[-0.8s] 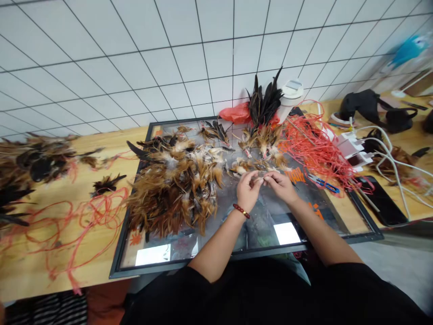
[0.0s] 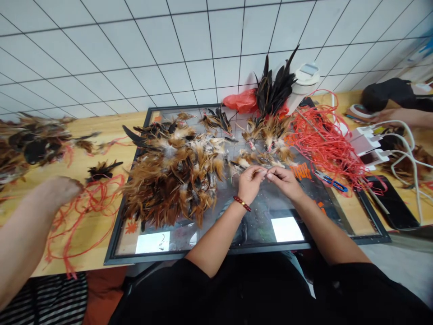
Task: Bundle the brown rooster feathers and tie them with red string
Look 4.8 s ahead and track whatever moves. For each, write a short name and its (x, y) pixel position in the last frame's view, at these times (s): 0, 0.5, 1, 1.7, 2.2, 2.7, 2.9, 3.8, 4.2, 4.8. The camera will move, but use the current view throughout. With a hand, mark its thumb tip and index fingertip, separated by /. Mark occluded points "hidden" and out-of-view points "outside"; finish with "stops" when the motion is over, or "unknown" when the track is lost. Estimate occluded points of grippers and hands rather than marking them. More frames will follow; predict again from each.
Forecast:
small bunch of brown feathers: (266, 171) (256, 170) (254, 168) (264, 170) (267, 173) (264, 171) (261, 168) (263, 170) (264, 171) (261, 165)
left hand: (268, 171)/(266, 172) (251, 160)/(249, 166) (252, 160)/(250, 165) (267, 166)/(264, 169) (274, 171)/(265, 173) (267, 173)/(266, 179) (263, 168)/(262, 174) (267, 169)/(263, 173) (269, 170)/(264, 173) (264, 166)/(261, 170)
right hand: (267, 175)/(269, 182) (273, 170)/(274, 173) (269, 167)/(269, 167) (269, 171)/(271, 170) (269, 175)/(270, 172) (283, 163)/(282, 163) (284, 162)/(284, 161) (266, 176)/(269, 176) (271, 172)/(272, 171) (269, 171)/(271, 173)

